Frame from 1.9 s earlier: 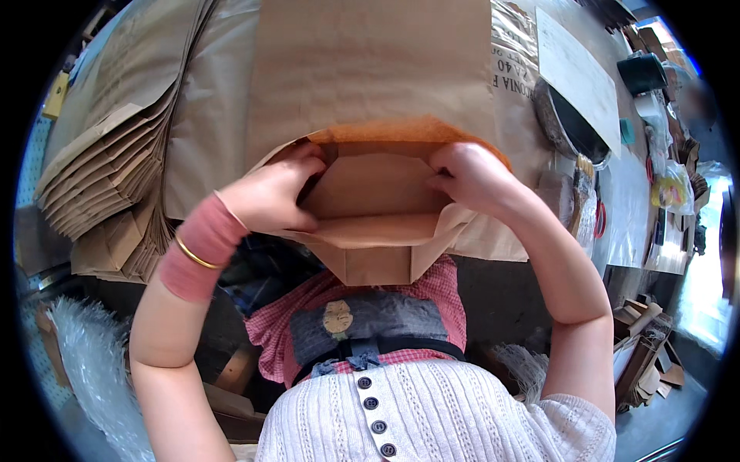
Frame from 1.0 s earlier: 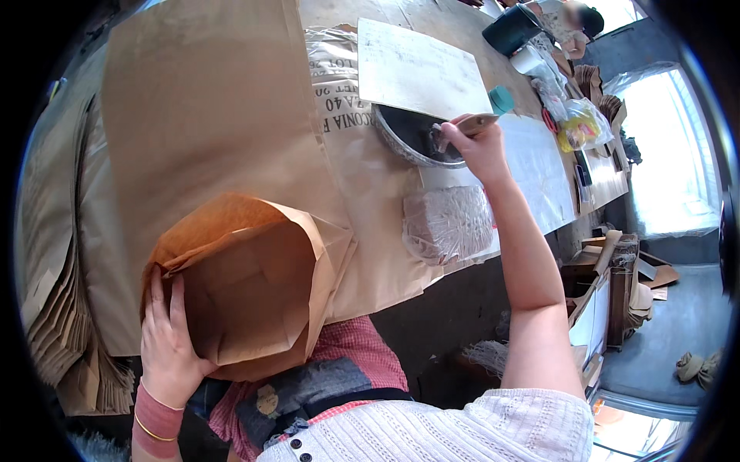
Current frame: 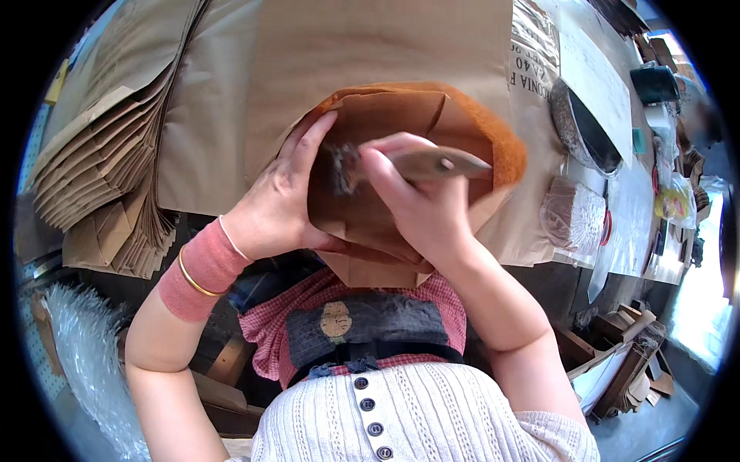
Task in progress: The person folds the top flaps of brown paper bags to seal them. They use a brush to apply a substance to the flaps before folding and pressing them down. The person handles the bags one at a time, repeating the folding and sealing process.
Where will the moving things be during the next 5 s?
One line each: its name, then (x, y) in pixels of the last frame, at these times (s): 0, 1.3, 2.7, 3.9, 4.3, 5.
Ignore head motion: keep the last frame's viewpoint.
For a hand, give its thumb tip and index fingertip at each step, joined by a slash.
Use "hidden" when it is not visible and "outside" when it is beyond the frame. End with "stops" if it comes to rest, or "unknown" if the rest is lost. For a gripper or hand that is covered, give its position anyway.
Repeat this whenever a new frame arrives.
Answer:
brown paper bag: (379, 87) (370, 109) (380, 101) (377, 118) (374, 113) (382, 103)
wooden-handled glue brush: (407, 165) (413, 214) (385, 197) (451, 125) (436, 140) (463, 239)
left hand: (340, 234)/(336, 108) (306, 235)/(302, 204) (332, 158)/(320, 149) (318, 157)/(304, 111) (340, 225)/(329, 159) unknown
right hand: (378, 155)/(377, 157) (409, 220)/(399, 196) (365, 191)/(368, 191) (483, 134)/(458, 114) (473, 133)/(448, 118) (464, 258)/(459, 228)

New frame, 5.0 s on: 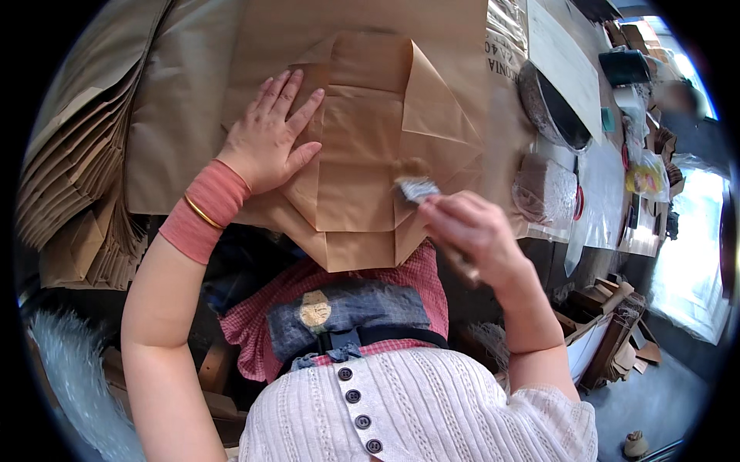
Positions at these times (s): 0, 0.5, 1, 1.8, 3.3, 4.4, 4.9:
brown paper bag: (350, 89) (356, 82) (361, 94) (363, 73) (364, 39) (359, 72) (362, 87)
wooden-handled glue brush: (437, 219) (381, 175) (411, 232) (503, 117) (478, 119) (565, 179) (565, 179)
right hand: (439, 239)/(432, 209) (377, 178)/(368, 179) (403, 224)/(404, 229) (484, 112)/(480, 107) (474, 115)/(474, 86) (441, 170)/(422, 142) (429, 222)/(422, 191)

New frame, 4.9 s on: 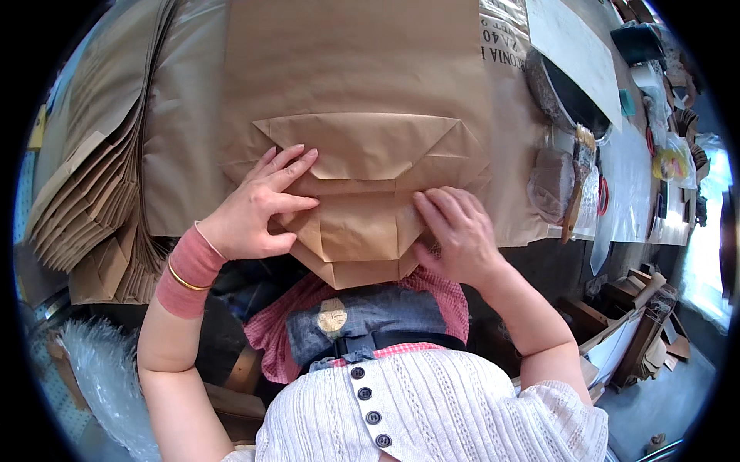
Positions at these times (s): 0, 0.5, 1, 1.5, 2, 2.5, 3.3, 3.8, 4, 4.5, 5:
brown paper bag: (356, 98) (354, 73) (354, 70) (355, 55) (334, 13) (70, 81) (107, 64) stops
brown paper bag: hidden (364, 239) (364, 239) (364, 239) (364, 239) (364, 239) (351, 79) (356, 88) (355, 99) (354, 84) (357, 98)
left hand: (283, 232)/(305, 206) (299, 156)/(284, 160) (310, 138)/(280, 138) (329, 195)/(321, 125) (370, 134)/(363, 115) (51, 175)/(59, 154) (304, 141)/(291, 108) (294, 189)/(299, 136) (325, 219)/(306, 143) (301, 142)/(293, 99) (299, 142)/(293, 112)
right hand: (440, 229)/(430, 199) (420, 158)/(432, 157) (405, 135)/(435, 130) (358, 195)/(380, 127) (456, 163)/(471, 113) (414, 180)/(399, 147) (414, 134)/(427, 106) (407, 189)/(398, 137) (373, 217)/(386, 137) (428, 130)/(429, 117) (363, 170)/(365, 161)

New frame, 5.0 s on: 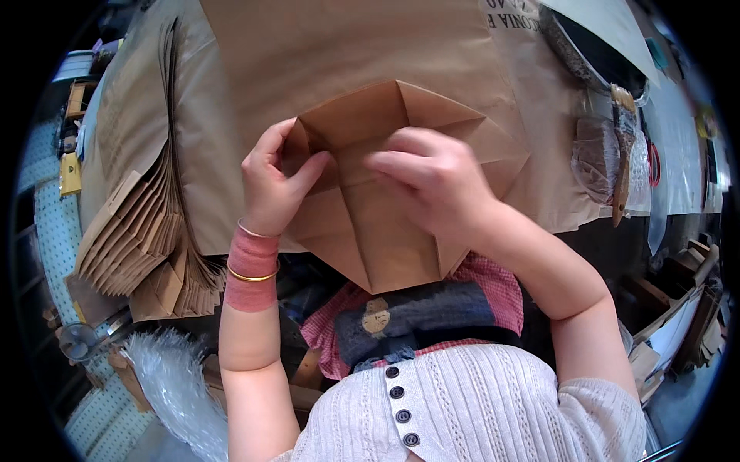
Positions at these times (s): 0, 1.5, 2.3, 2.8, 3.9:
brown paper bag: (364, 98) (268, 114) (258, 111) (268, 122) (291, 121)
left hand: (317, 154)/(305, 126) (308, 143)/(308, 140) stops
right hand: (380, 172)/(379, 164) (351, 163)/(324, 140) (330, 146)/(332, 139) (341, 170)/(334, 157) (345, 176)/(347, 173)

